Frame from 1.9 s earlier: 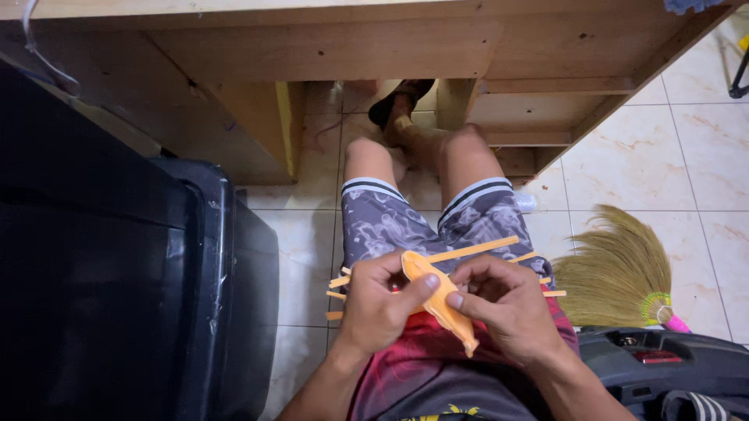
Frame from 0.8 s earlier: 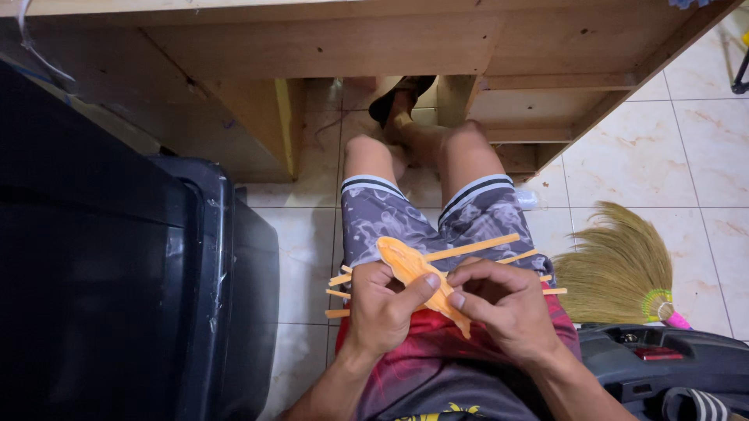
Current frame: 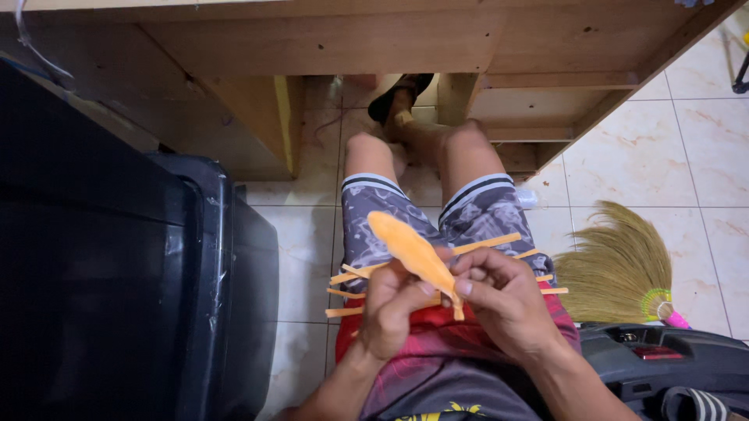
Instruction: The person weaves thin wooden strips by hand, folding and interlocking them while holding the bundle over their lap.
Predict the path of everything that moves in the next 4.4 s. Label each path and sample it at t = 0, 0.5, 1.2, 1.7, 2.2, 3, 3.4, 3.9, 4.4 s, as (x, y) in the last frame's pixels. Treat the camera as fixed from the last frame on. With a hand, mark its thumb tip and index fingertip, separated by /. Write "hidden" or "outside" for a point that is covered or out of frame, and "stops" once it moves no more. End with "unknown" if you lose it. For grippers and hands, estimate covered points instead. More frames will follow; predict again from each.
folded orange strip petal: (415, 255) (455, 255) (460, 265) (464, 281) (449, 296) (449, 309) (444, 318) (438, 311) (434, 318)
left hand: (433, 284)/(449, 255) (449, 284)/(446, 294) (450, 292)/(445, 313) (455, 308)/(433, 324) (459, 308)/(440, 313) (464, 340)/(479, 333) (459, 352)/(475, 352) (450, 337)/(460, 341) (453, 296)/(457, 312)
right hand: (455, 288)/(455, 274) (442, 288)/(439, 269) (456, 274)/(462, 291) (441, 294)/(446, 292) (443, 271)/(451, 282) (433, 296)/(432, 294) (431, 280)/(444, 308) (445, 269)/(435, 273) (450, 280)/(430, 281)

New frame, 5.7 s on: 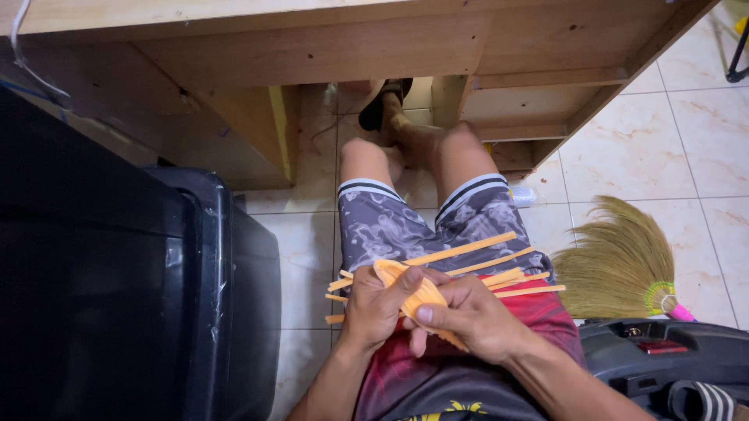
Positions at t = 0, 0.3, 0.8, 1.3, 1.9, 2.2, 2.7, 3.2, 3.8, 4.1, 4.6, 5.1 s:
folded orange strip petal: (418, 298) (408, 294) outside hidden hidden hidden hidden hidden hidden hidden hidden hidden
bundle of orange strips: (435, 256) (435, 256) (435, 256) (435, 256) (392, 248) (375, 220) (392, 264) (330, 247) (403, 263) (394, 261) (372, 255) (357, 248)
straight orange strip: hidden hidden hidden hidden hidden hidden (440, 296) (474, 278) (436, 320) hidden hidden hidden
bent orange strip: (474, 267) (474, 267) (474, 267) (474, 267) (474, 267) (474, 267) (474, 267) (474, 267) (474, 267) (474, 267) (424, 262) (422, 242)
left hand: (422, 270)/(441, 276) (405, 250)/(430, 267) (386, 251)/(386, 237) (404, 262)/(405, 253) (391, 250)/(395, 245) (397, 267)/(400, 253) (415, 266)/(426, 272) (356, 255)/(366, 249) (431, 272)/(441, 274) (424, 266)/(427, 272) (397, 258)/(410, 257) (383, 249)/(397, 256)
right hand: (417, 312)/(409, 336) (424, 308)/(420, 330) outside (542, 24)/(552, 33) (436, 259)/(441, 259) (448, 270)/(459, 291) (455, 300)/(451, 307) (488, 292)/(488, 294) (432, 283)/(436, 280) (426, 298)/(430, 297) (431, 268)/(424, 262) (448, 254)/(449, 258)

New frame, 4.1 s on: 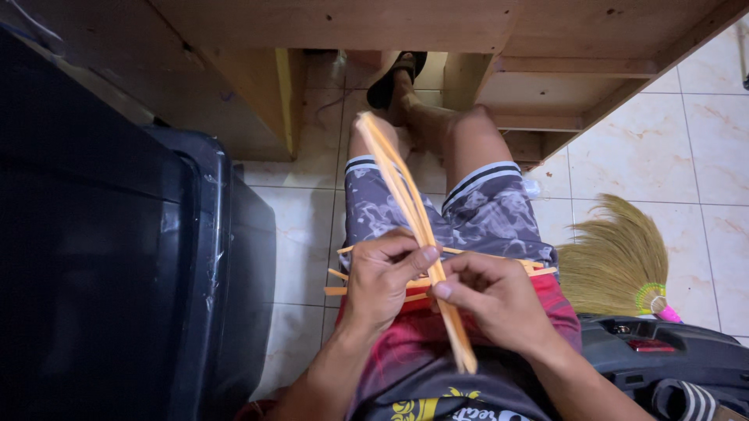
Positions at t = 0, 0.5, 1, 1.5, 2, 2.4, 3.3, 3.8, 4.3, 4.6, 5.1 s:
bundle of orange strips: (426, 243) (402, 235) (386, 222) (431, 234) (441, 250) (447, 263) (434, 251) (434, 252) (439, 263) (438, 263) (432, 261)
bent orange strip: (453, 250) (430, 246) (427, 227) (464, 192) (432, 252) (441, 267) (434, 274) (437, 264) (445, 271) (446, 280) (441, 271)
left hand: (438, 251)/(440, 257) (408, 240)/(421, 241) (394, 230)/(408, 238) (424, 263)/(432, 245) (436, 266)/(441, 260) (437, 278)/(447, 275) (422, 261)/(434, 246) (427, 263)/(434, 244) (429, 277)/(446, 253) (438, 274)/(443, 265) (430, 271)/(445, 257)
right hand: (435, 283)/(439, 282) (442, 253)/(434, 247) (457, 240)/(458, 244) (498, 232)/(490, 218) (453, 273)/(448, 273) (478, 261)/(440, 231) (450, 263)/(433, 269) (435, 278)/(431, 276) (446, 284)/(443, 287) (445, 288)/(444, 295) (442, 282)/(439, 287)

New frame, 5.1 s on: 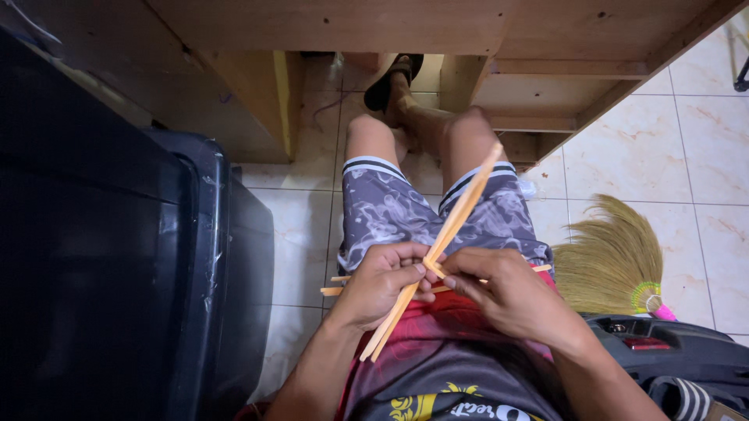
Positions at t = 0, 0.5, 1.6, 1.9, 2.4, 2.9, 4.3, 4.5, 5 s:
bundle of orange strips: (429, 261) (394, 243) (407, 273) (415, 269) (426, 281) (433, 282) (430, 262) (429, 256) (414, 272)
bent orange strip: (438, 270) (432, 259) (458, 275) (445, 269) hidden hidden hidden hidden hidden
left hand: (427, 270)/(442, 256) (407, 245)/(406, 246) (411, 278)/(413, 271) (423, 275)/(422, 265) (430, 287)/(432, 274) (437, 290)/(433, 283) (426, 257)/(424, 257) (424, 252)/(424, 255) (429, 248)/(432, 259)
right hand: (439, 281)/(436, 286) (457, 277)/(460, 285) (490, 284)/(506, 298) (471, 271)/(455, 253) (463, 290)/(438, 280) (462, 297)/(442, 283) (436, 271)/(428, 276) (428, 274)/(416, 268) (433, 279)/(452, 310)

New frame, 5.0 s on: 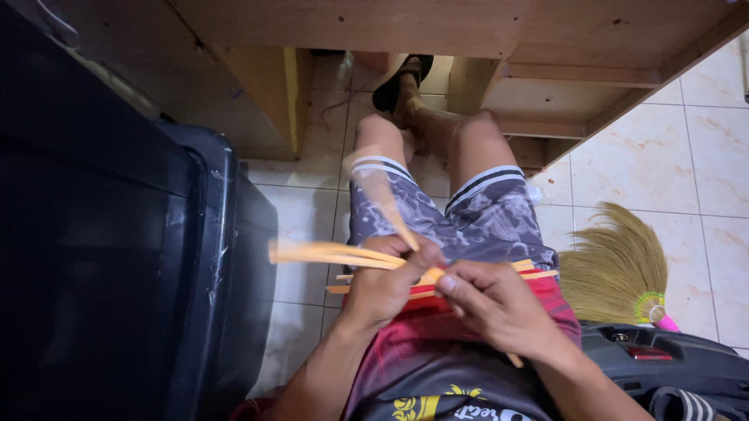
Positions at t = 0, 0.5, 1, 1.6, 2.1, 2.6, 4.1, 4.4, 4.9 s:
bundle of orange strips: (421, 271) (462, 251) (450, 270) (443, 294) (442, 292) (454, 293) (433, 264) (431, 271) (423, 253)
left hand: (437, 247)/(439, 259) (367, 229)/(334, 206) (435, 271)/(429, 276) (443, 240)/(450, 243) (444, 238)/(452, 242) (458, 252)/(455, 244) (393, 229)/(397, 236) (391, 234)/(393, 239) (373, 216)/(381, 229)
right hand: (440, 279)/(458, 311) (484, 258)/(490, 277) (464, 274)/(482, 285) (451, 268)/(438, 279) (443, 268)/(452, 289) (438, 278)/(433, 291) (450, 288)/(452, 314) (458, 292)/(456, 322) (466, 271)/(474, 305)

